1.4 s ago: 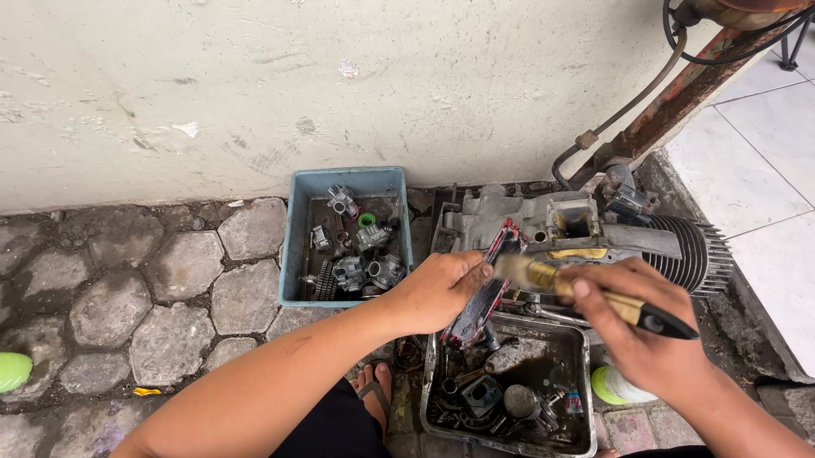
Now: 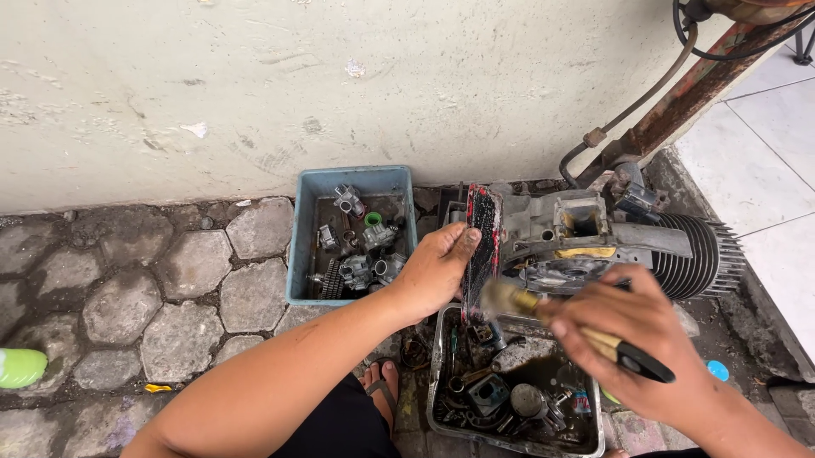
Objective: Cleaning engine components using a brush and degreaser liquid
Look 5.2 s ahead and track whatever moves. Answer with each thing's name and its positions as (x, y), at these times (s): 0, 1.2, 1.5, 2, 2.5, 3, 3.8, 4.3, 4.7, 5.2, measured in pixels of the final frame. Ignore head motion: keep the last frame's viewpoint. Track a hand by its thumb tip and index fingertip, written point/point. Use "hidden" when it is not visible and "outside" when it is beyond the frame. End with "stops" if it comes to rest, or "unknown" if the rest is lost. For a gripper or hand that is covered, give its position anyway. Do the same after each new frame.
black and red metal engine cover: (481, 252) (497, 253) (502, 251) (501, 255) (503, 267) (513, 281) (490, 247) (474, 236) (458, 228) (458, 224)
wooden paintbrush with black tip: (576, 331) (625, 288) (655, 283) (655, 278) (663, 278) (663, 293) (642, 295) (572, 336) (565, 349) (522, 374)
left hand: (479, 234)/(486, 242) (499, 295)/(501, 256) (502, 289)/(503, 242) (501, 297)/(505, 249) (494, 291)/(510, 242) (500, 307)/(523, 257) (489, 256)/(492, 226) (482, 242)/(482, 215) (467, 220)/(456, 199) (471, 221)/(458, 204)
right hand: (553, 338)/(546, 329) (608, 287)/(596, 265) (640, 277)/(624, 265) (642, 271)/(623, 248) (656, 279)/(629, 253) (651, 290)/(634, 270) (629, 290)/(613, 265) (549, 350)/(539, 333) (549, 335)/(540, 343) (505, 375)/(490, 351)

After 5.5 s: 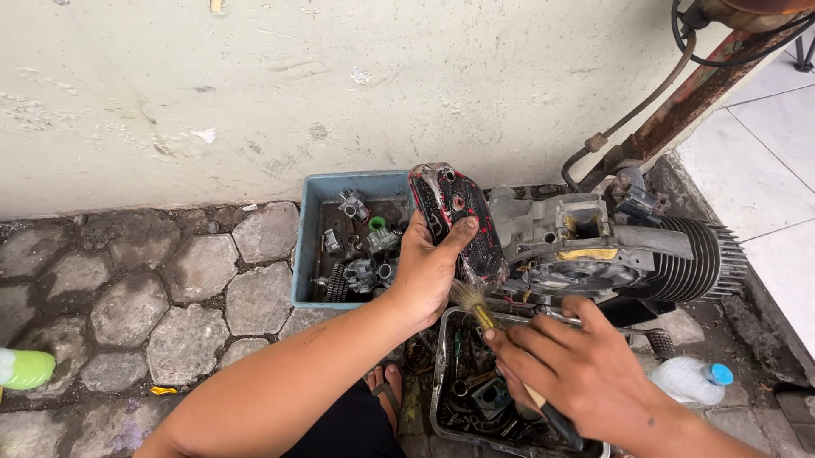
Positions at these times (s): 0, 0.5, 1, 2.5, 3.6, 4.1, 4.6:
black and red metal engine cover: (461, 225) (471, 232) (479, 235) (492, 255) (576, 284) (478, 288) (478, 310)
wooden paintbrush with black tip: (516, 363) (612, 305) (650, 294) (570, 365) (664, 275) (574, 278) (531, 321)
left hand: (472, 221)/(460, 201) (473, 228)/(458, 209) (463, 242)/(464, 219) (480, 259)/(485, 245) (537, 301)/(557, 272) (447, 267)/(463, 263) (454, 279)/(476, 269)
right hand: (511, 363)/(494, 336) (587, 304)/(581, 290) (642, 292)/(616, 265) (541, 369)/(533, 359) (629, 292)/(642, 282) (553, 306)/(550, 289) (516, 325)/(511, 313)

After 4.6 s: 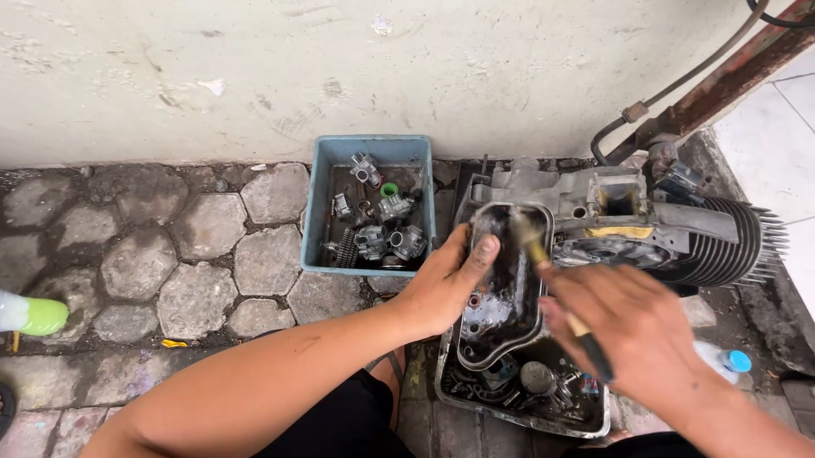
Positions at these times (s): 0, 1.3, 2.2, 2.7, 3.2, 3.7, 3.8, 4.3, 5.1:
black and red metal engine cover: (504, 285) (529, 296) (519, 287) (516, 290) (516, 290) (572, 299) (608, 298) (689, 339) (608, 373)
wooden paintbrush with black tip: (563, 299) (588, 309) (569, 335) (585, 325) (561, 350) (711, 246) (728, 269) (685, 253) (622, 302)
plastic bottle of green degreaser with blue cap: (707, 365) (707, 365) (707, 365) (707, 365) (707, 365) (707, 365) (707, 365) (707, 365) outside
left hand: (485, 251)/(501, 241) (516, 231)/(521, 285) (508, 228)/(512, 219) (519, 237)/(511, 239) (527, 241)/(505, 250) (558, 223)/(555, 215) (592, 220)/(581, 211) (723, 271)/(694, 266) (668, 331)/(616, 342)
right hand: (546, 303)/(541, 289) (568, 310)/(553, 303) (550, 343)/(532, 309) (569, 335)/(553, 319) (545, 365)/(531, 345) (774, 256)/(715, 240) (768, 270)/(707, 252) (741, 389)/(752, 335) (698, 392)/(732, 345)

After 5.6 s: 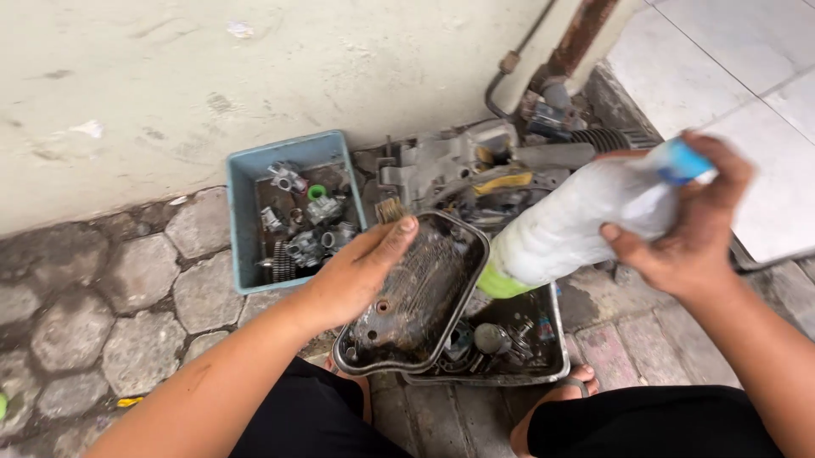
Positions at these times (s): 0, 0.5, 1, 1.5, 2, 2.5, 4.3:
black and red metal engine cover: (414, 295) (285, 248) (306, 223) (385, 358) (411, 375) (415, 364) (336, 245)
wooden paintbrush with black tip: (391, 212) (229, 198) (316, 226) (365, 242) (383, 337) (388, 318) (281, 239)
plastic bottle of green degreaser with blue cap: (586, 223) (533, 193) (494, 171) (434, 216) (506, 223) (510, 230) (566, 236)
left hand: (405, 227)/(416, 215) (240, 190)/(271, 187) (269, 167)/(295, 179) (375, 267)/(371, 260) (403, 345)/(406, 333) (396, 344)/(417, 325) (310, 233)/(302, 246)

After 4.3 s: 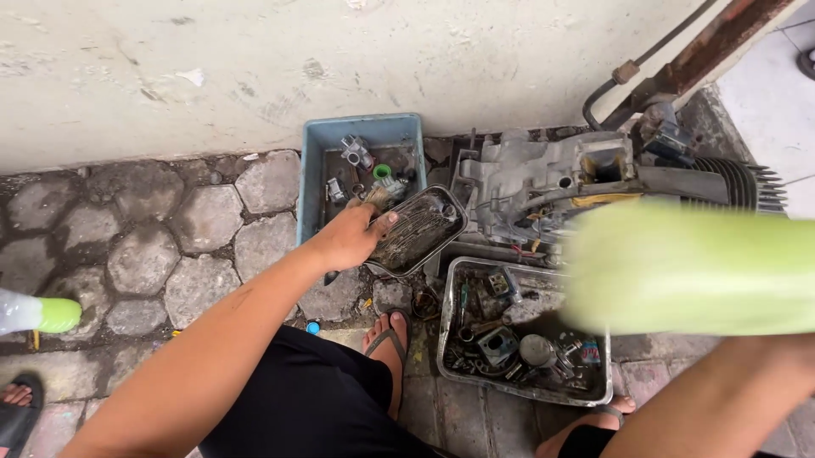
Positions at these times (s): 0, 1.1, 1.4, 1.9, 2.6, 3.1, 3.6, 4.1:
black and red metal engine cover: (414, 232) (460, 277) (459, 280) (457, 288) (476, 281) (470, 274) (471, 277) (470, 270)
wooden paintbrush with black tip: (363, 216) (425, 227) (428, 227) (430, 232) (449, 232) (441, 226) (446, 227) (441, 220)
plastic bottle of green degreaser with blue cap: (700, 270) (638, 248) (621, 197) (621, 303) (641, 316) (633, 304) (618, 301) (623, 292)
left hand: (394, 216)/(378, 226) (449, 243)/(436, 235) (452, 243)/(436, 254) (451, 256)/(443, 248) (467, 257)/(443, 257) (460, 253)/(435, 253) (464, 253)/(441, 256) (459, 247)/(438, 246)
right hand: outside (671, 268)/(787, 243) (630, 216)/(693, 152) (609, 328)/(591, 276) (621, 335)/(624, 301) (620, 325)/(624, 290) (607, 323)/(611, 285) (610, 316)/(613, 271)

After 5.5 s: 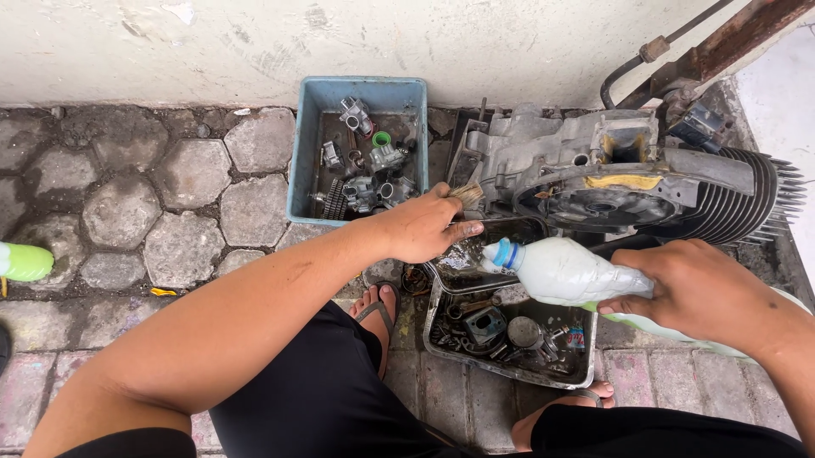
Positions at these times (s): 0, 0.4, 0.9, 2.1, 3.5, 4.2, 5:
black and red metal engine cover: (484, 254) (489, 256) (487, 258) (505, 242) (591, 270) (592, 283) (536, 223)
wooden paintbrush with black tip: (465, 198) (471, 199) (467, 200) (480, 186) (570, 205) (567, 208) (461, 169)
plastic bottle of green degreaser with blue cap: (624, 288) (611, 287) (619, 276) (653, 286) (668, 320) (716, 323) (716, 323)
left hand: (480, 227)/(460, 220) (485, 232)/(462, 226) (483, 232)/(459, 226) (496, 216)/(469, 216) (586, 240)/(543, 246) (583, 248)/(550, 245) (491, 188)/(470, 232)
right hand: (607, 313)/(609, 280) (603, 314)/(604, 280) (615, 306)/(627, 269) (644, 316)/(658, 271) (673, 344)/(678, 320) (717, 308)/(702, 289) (425, 262)/(412, 244)

